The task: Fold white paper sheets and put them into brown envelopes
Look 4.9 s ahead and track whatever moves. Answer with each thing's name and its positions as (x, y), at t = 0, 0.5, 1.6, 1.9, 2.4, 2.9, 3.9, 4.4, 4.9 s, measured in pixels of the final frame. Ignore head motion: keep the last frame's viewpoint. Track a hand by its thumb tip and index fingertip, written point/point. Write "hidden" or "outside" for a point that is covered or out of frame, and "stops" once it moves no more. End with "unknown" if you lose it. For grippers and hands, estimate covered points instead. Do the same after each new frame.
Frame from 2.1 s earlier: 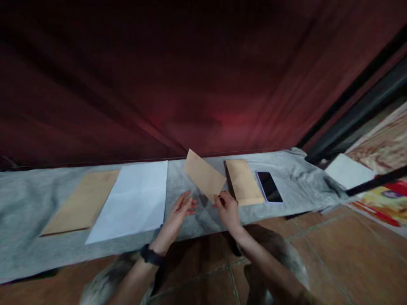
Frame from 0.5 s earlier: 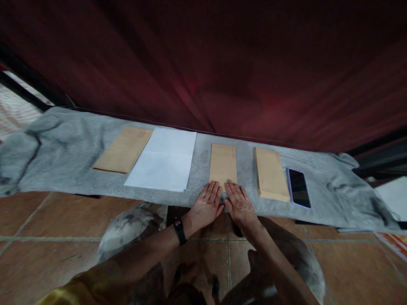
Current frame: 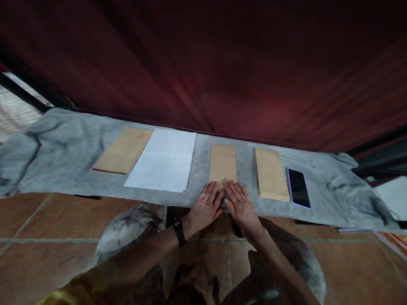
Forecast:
left hand: (223, 209)/(224, 191) (223, 210)/(222, 191) (220, 210)/(221, 191) (219, 210)/(219, 191) (213, 210)/(217, 191) (213, 206)/(218, 192) (211, 205)/(218, 192) (219, 213)/(217, 191) (218, 201)/(217, 188)
right hand: (226, 202)/(225, 186) (229, 202)/(229, 185) (222, 209)/(222, 190) (227, 208)/(226, 191) (232, 203)/(230, 190) (222, 207)/(220, 191) (234, 196)/(233, 185) (236, 189)/(237, 182) (233, 184)/(235, 179)

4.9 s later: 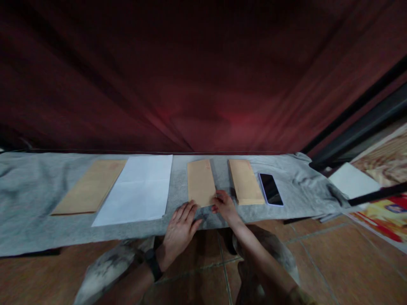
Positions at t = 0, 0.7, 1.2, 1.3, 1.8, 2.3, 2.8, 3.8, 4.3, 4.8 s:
brown envelope: (202, 181) (243, 179) stops
white paper sheet: (140, 186) (140, 186) (140, 186) (140, 186) (140, 186) (133, 188) (181, 202) (189, 172) (193, 182) (197, 188)
left hand: (199, 220)/(198, 206) (195, 213)/(195, 201) (194, 214)/(194, 203) (193, 214)/(195, 204) (172, 200)/(162, 188) (160, 210)/(165, 207) (203, 227)/(204, 219) (171, 174)/(172, 168) (171, 188)/(180, 188) (169, 198)/(184, 191)
right hand: (213, 199)/(214, 194) (257, 188)/(257, 185) (261, 193)/(263, 186) (263, 193)/(265, 185) (216, 199)/(210, 192) (203, 204)/(196, 197) (207, 194)/(207, 191) (221, 173)/(221, 169) (224, 189)/(213, 180) (225, 204)/(210, 194)

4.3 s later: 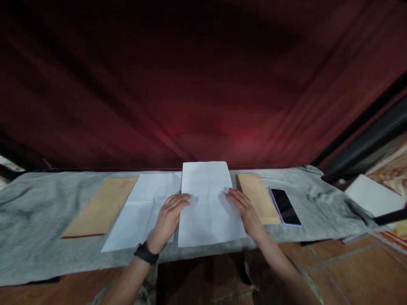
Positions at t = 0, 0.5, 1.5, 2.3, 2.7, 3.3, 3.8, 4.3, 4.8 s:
left hand: (184, 207)/(192, 207) (180, 217)/(195, 210) (207, 226)/(210, 209) (220, 211)/(220, 197) (219, 191)/(215, 182) (205, 220)/(204, 205) (200, 247)/(208, 228) (195, 222)/(190, 227) (188, 203)/(182, 209)
right hand: (237, 208)/(226, 197) (238, 223)/(222, 213) (208, 223)/(208, 207) (219, 219)/(222, 204) (219, 217)/(222, 203) (220, 218)/(223, 203) (221, 238)/(217, 219) (231, 219)/(224, 215) (226, 204)/(225, 206)

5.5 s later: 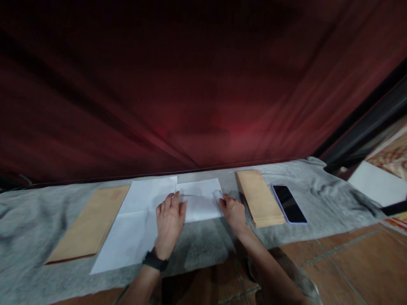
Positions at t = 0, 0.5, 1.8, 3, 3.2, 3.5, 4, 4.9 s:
white paper sheet: (199, 199) (198, 199) (199, 197) (201, 197) (200, 197) (210, 188) (208, 203) (215, 216)
left hand: (184, 204)/(180, 194) (198, 211)/(199, 203) (197, 198)/(196, 191) (206, 206)/(204, 194) (204, 203)/(202, 191) (198, 201)/(196, 200) (202, 211)/(201, 204) (202, 227)/(202, 220)
right hand: (222, 201)/(224, 202) (221, 196)/(223, 196) (210, 201)/(208, 194) (221, 196)/(219, 199) (220, 197)/(219, 197) (226, 195)/(227, 195) (213, 231)/(205, 243) (210, 208)/(208, 196)

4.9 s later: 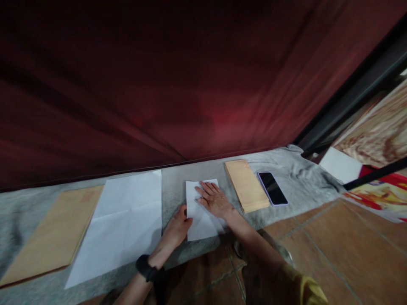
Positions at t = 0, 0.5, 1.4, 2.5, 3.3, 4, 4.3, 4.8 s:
left hand: (192, 220)/(192, 213) (192, 222)/(189, 216) (198, 205)/(188, 191) (209, 244)/(205, 223) (201, 249)/(199, 229) (198, 209)/(193, 194) (200, 231)/(195, 213) (203, 245)/(205, 226)
right hand: (199, 200)/(197, 189) (199, 215)/(196, 200) (208, 214)/(208, 197) (205, 230)/(203, 212) (206, 222)/(204, 208) (207, 222)/(205, 206) (207, 222)/(205, 206) (216, 223)/(210, 209)

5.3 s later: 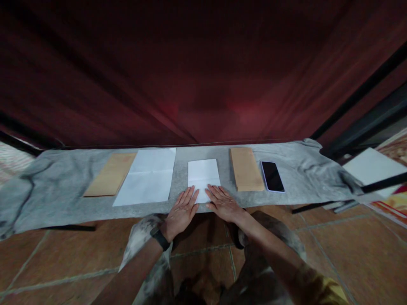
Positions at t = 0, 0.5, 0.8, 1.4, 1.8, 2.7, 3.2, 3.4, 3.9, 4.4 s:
white paper sheet: (204, 180) (204, 180) (204, 181) (203, 176) (203, 175) (202, 172) (202, 169) stops
left hand: (197, 207)/(199, 193) (192, 205)/(197, 194) (192, 206)/(197, 194) (189, 192)/(190, 194) (189, 185)/(190, 188) (189, 176)/(187, 174) (192, 175)/(188, 168) (192, 175)/(188, 167) (192, 172)/(188, 165) (192, 172)/(192, 165)
right hand: (207, 206)/(205, 192) (213, 203)/(209, 192) (219, 201)/(210, 193) (218, 188)/(217, 187) (217, 183)/(217, 181) (214, 174)/(216, 174) (214, 171)/(216, 172) (214, 169)/(216, 170) (214, 165)/(217, 162) (202, 175)/(200, 170)

